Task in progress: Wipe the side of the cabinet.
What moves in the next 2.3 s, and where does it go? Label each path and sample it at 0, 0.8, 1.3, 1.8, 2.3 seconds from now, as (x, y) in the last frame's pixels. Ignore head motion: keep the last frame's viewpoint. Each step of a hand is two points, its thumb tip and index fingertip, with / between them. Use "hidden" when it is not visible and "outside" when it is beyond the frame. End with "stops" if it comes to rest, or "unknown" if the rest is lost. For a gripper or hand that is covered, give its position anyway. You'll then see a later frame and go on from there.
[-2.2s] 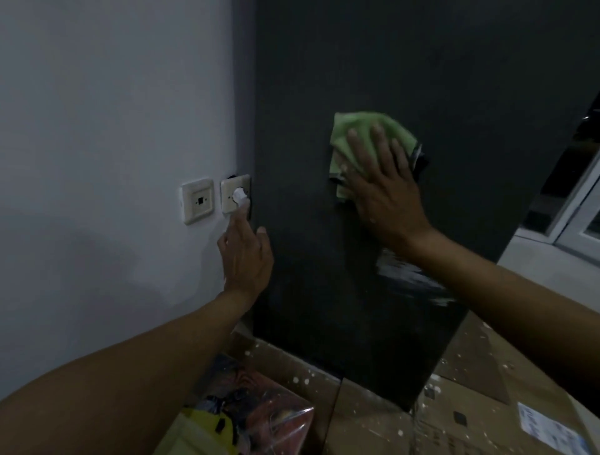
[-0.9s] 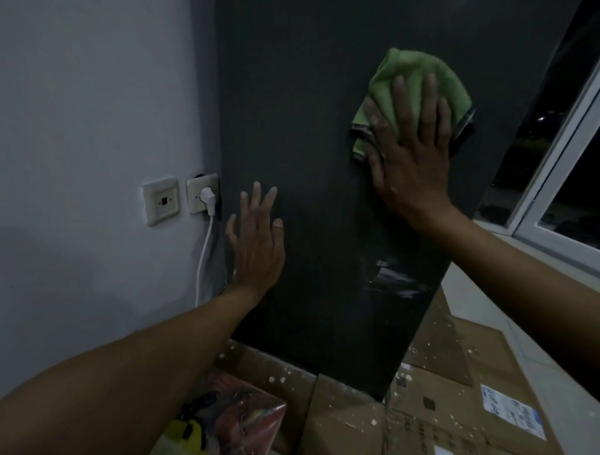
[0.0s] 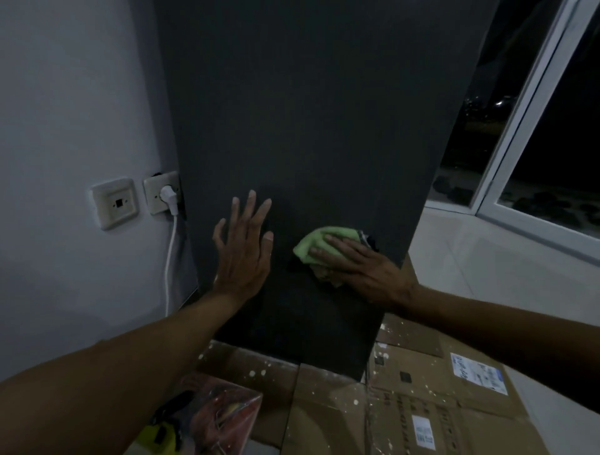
green cleaning cloth: (331, 250) (350, 261) (364, 185) (348, 227) (314, 278)
left hand: (265, 233)/(264, 200) (272, 230)/(269, 198) (265, 232)/(262, 200) (259, 243)/(256, 213) (229, 259)/(224, 232)
right hand: (345, 273)/(316, 257) (364, 287)/(334, 269) (364, 217)/(345, 194) (347, 257)/(329, 233) (325, 304)/(296, 287)

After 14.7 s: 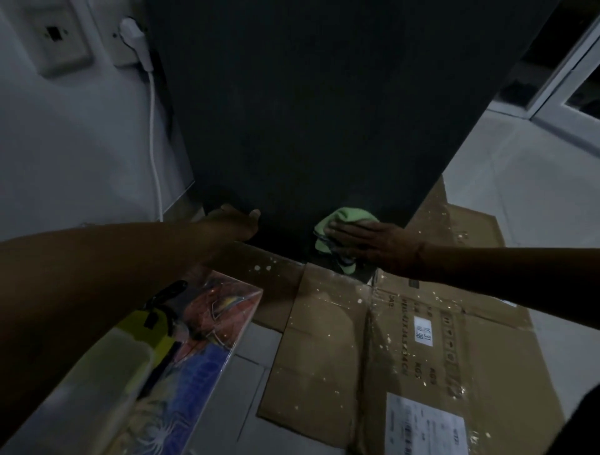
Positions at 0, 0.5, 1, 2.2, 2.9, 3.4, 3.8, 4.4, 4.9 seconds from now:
green cleaning cloth: hidden hidden (374, 158) (380, 42) (370, 94) (374, 114) (371, 108) (336, 111) (331, 105)

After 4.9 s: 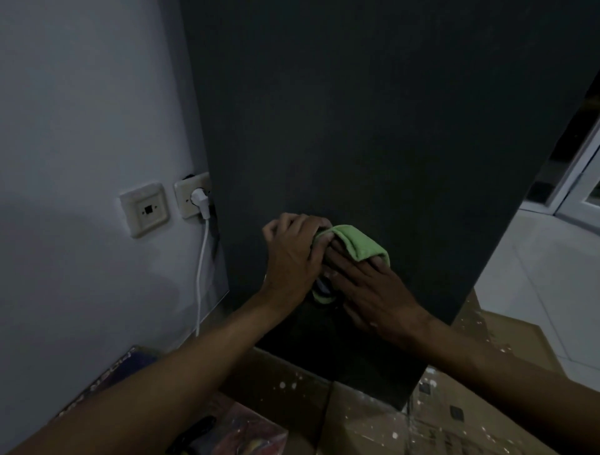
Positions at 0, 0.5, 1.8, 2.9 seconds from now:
green cleaning cloth: (349, 251) (275, 273) (108, 453) outside
left hand: (327, 231)/(327, 229) (261, 228)/(257, 232) outside outside
right hand: (345, 304)/(327, 263) (303, 313)/(315, 310) (121, 418)/(127, 410) outside

